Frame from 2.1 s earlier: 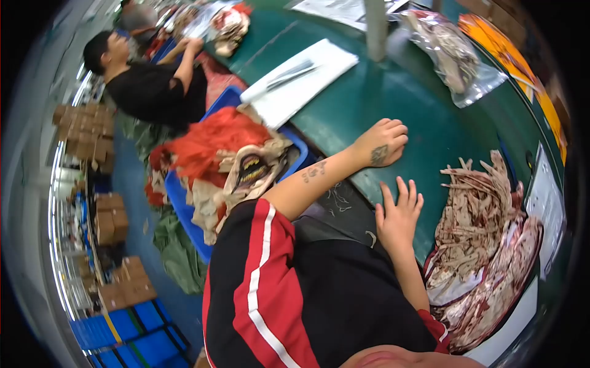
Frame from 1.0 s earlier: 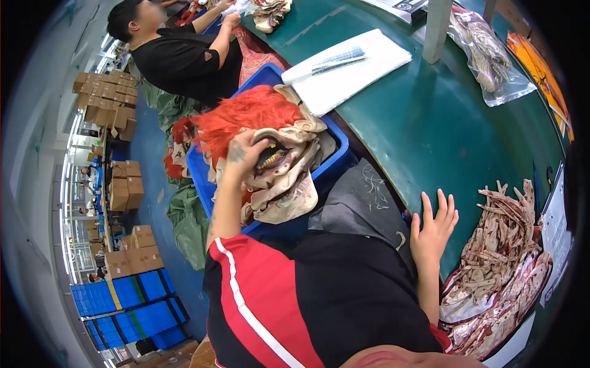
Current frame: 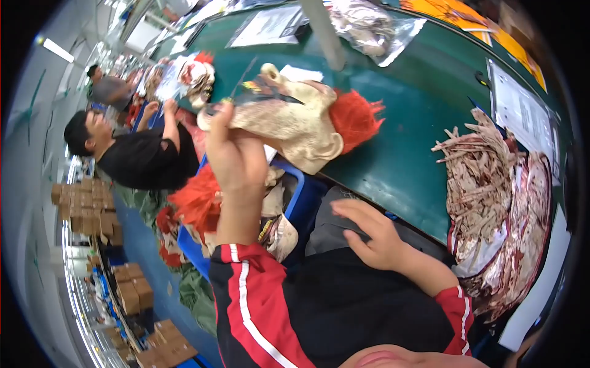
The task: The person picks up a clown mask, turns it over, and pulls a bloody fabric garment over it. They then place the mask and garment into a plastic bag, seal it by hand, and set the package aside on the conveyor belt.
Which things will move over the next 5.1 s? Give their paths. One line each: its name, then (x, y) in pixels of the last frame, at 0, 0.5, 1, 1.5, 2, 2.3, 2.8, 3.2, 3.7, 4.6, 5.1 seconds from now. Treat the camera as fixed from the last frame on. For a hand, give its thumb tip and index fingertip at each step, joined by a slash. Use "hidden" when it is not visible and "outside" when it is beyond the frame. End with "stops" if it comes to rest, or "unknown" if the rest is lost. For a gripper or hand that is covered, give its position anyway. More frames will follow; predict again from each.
clown mask with red hair: (295, 120) (384, 145) (374, 128) (355, 134) (351, 150) (357, 145) (356, 133) (364, 145) (359, 141) (368, 136) (354, 128)
left hand: (226, 110)/(214, 94) (395, 218)/(385, 187) (383, 208)/(391, 183) (379, 173)/(390, 144) (377, 174)/(385, 150) (385, 142)/(388, 118) (325, 118)/(320, 103) (345, 137)/(332, 115) (350, 131)/(347, 110) (371, 139)/(373, 119) (389, 161)/(393, 151)
right hand: (349, 232)/(336, 208) (372, 141)/(378, 128) (385, 153)/(412, 131) (353, 179)/(395, 126) (378, 212)/(393, 170) (389, 168)/(386, 144) (398, 173)/(388, 158) (378, 212)/(378, 203) (379, 157)/(380, 139) (376, 154)/(379, 132) (412, 162)/(409, 150)

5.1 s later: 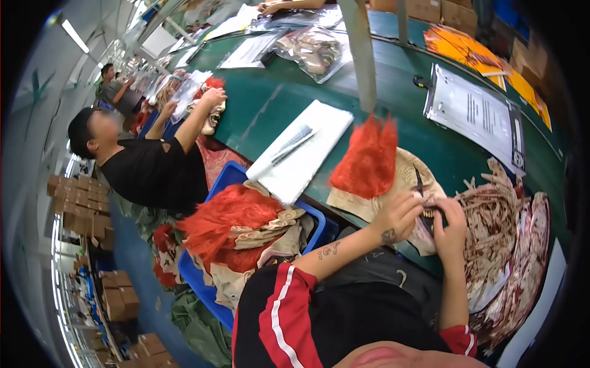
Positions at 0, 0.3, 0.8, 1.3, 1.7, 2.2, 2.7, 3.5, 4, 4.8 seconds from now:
clown mask with red hair: (392, 184) (392, 180) (391, 176) (411, 189) (424, 195) (411, 190) (406, 189) (431, 204) stops
blood-stained fabric garment: (521, 262) (521, 262) (521, 262) (521, 262) (521, 262) (527, 272) (530, 271) (468, 235) (433, 216) (420, 249)
left hand: (417, 215)/(423, 207) (415, 222)/(419, 216) (415, 225)/(416, 221) (415, 226)/(422, 225) (415, 222)/(422, 223) (414, 222)/(422, 222) (414, 221)/(421, 220) (446, 288)/(461, 279) (417, 275)/(431, 263) (412, 247)/(418, 242)
right hand: (437, 216)/(436, 205) (443, 230)/(442, 223) (441, 230)/(440, 226) (443, 229)/(443, 226) (458, 238)/(460, 233) (531, 265)/(539, 254) unknown

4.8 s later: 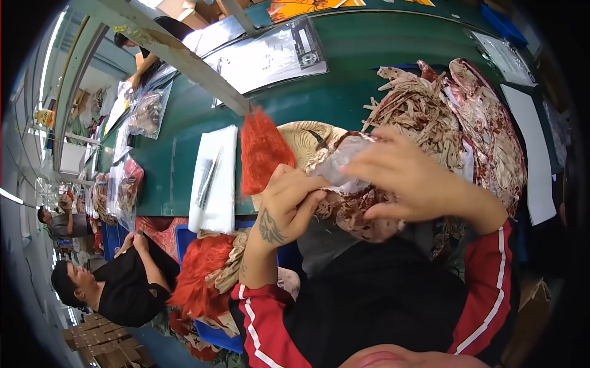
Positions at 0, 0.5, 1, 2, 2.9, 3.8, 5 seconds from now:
blood-stained fabric garment: (350, 189) (332, 190) (336, 172) (320, 175) (331, 200) (297, 166) (301, 169)
left hand: (323, 197)/(325, 189) (292, 196)/(287, 199) (302, 167)/(285, 151) (319, 160)/(321, 124) (327, 171)/(317, 145) (315, 134)/(300, 122) (351, 154)/(355, 129)
right hand: (368, 192)/(373, 181) (394, 168)/(398, 168) (372, 133)/(364, 122) (359, 169)/(342, 156) (329, 184)/(315, 149) (483, 211)/(416, 129) (470, 164)/(446, 161)

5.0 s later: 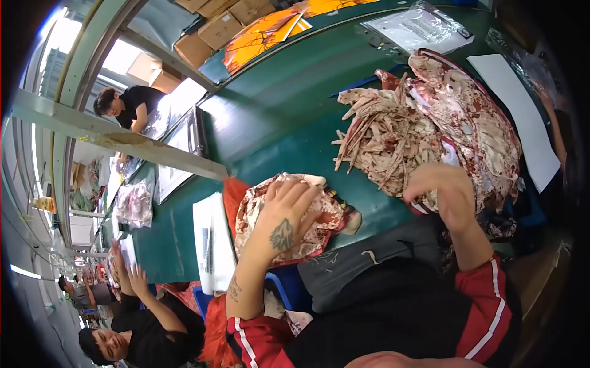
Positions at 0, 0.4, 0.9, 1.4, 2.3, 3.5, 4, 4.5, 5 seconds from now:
blood-stained fabric garment: (290, 219) (280, 214) (280, 214) (280, 214) (280, 214) (280, 214) (280, 214) (280, 214) (295, 219)
blood-stained beige glove: hidden hidden (384, 124) (394, 131) (313, 215) (279, 242) (280, 261) (255, 249) (259, 210)
blood-stained beige glove: hidden hidden hidden (419, 143) (388, 105) (288, 242) (287, 259) (264, 251) (260, 210)
left hand: (318, 208)/(315, 183) (371, 174)/(376, 161) (401, 140)/(395, 134) (378, 137)/(380, 137) (270, 223)/(270, 216) (293, 240)/(259, 222) (332, 241)/(309, 219) (240, 249)/(212, 239) (267, 214)/(248, 203)
right hand: (438, 195)/(411, 197) (441, 173)/(438, 165) (425, 165)/(421, 152) (422, 148)/(419, 136) (427, 73)/(420, 67) (302, 233)/(288, 233) (280, 272)/(244, 282) (300, 235)/(281, 228) (293, 184)/(282, 167)

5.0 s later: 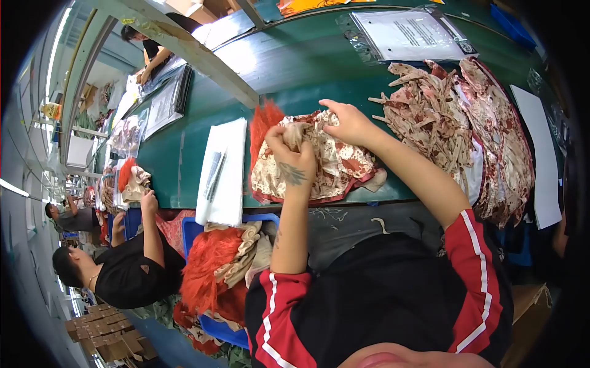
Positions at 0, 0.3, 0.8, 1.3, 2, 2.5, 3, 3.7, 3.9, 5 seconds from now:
blood-stained fabric garment: (318, 164) (310, 163) (302, 159) (315, 171) (320, 171) (341, 163) (335, 182) (313, 158) (314, 158) (341, 147)
blood-stained beige glove: (295, 136) (306, 139) hidden hidden hidden hidden hidden hidden hidden hidden
left hand: (302, 142)/(286, 125) (313, 151)/(306, 138) (328, 154)/(322, 136) (305, 154)/(299, 134) (340, 169)/(322, 142) (358, 201)/(337, 161) (313, 194)/(312, 168) (289, 140)/(281, 127) (293, 142)/(284, 129) (318, 125)/(305, 106)
right hand: (331, 125)/(324, 106) (321, 132)/(312, 112) (313, 130)/(313, 112) (320, 153)/(309, 128) (329, 142)/(321, 121) (346, 138)/(345, 114) (358, 162)/(359, 140) (336, 151)/(335, 140) (338, 156)/(340, 145) (366, 142)/(362, 120)

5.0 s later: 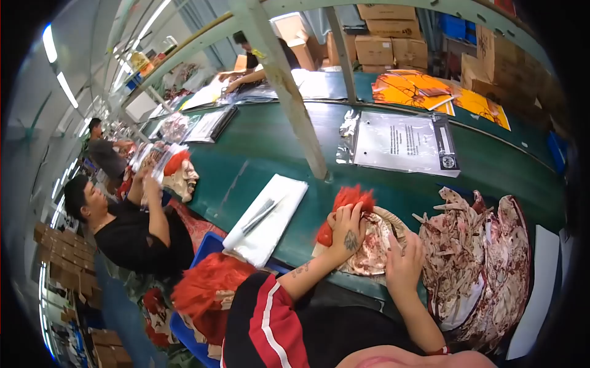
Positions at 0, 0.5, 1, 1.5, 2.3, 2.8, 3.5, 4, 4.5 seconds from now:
blood-stained fabric garment: (373, 247) (366, 246) (367, 244) (369, 243) (373, 244) (376, 245) (391, 240) stops
clear plastic zip bag: (265, 219) (265, 219) (265, 219) (273, 216) (235, 168) (300, 179) (355, 227) (347, 224) (345, 224)
left hand: (364, 221)/(362, 202) (293, 211)/(287, 191) (280, 225)/(274, 208) (281, 221)/(277, 211) (196, 142)/(207, 136) (313, 200)/(324, 191) (373, 258)/(371, 229) (361, 253)/(360, 252) (370, 247)/(370, 249)
right hand: (393, 252)/(399, 235) (366, 252)/(365, 233) unknown

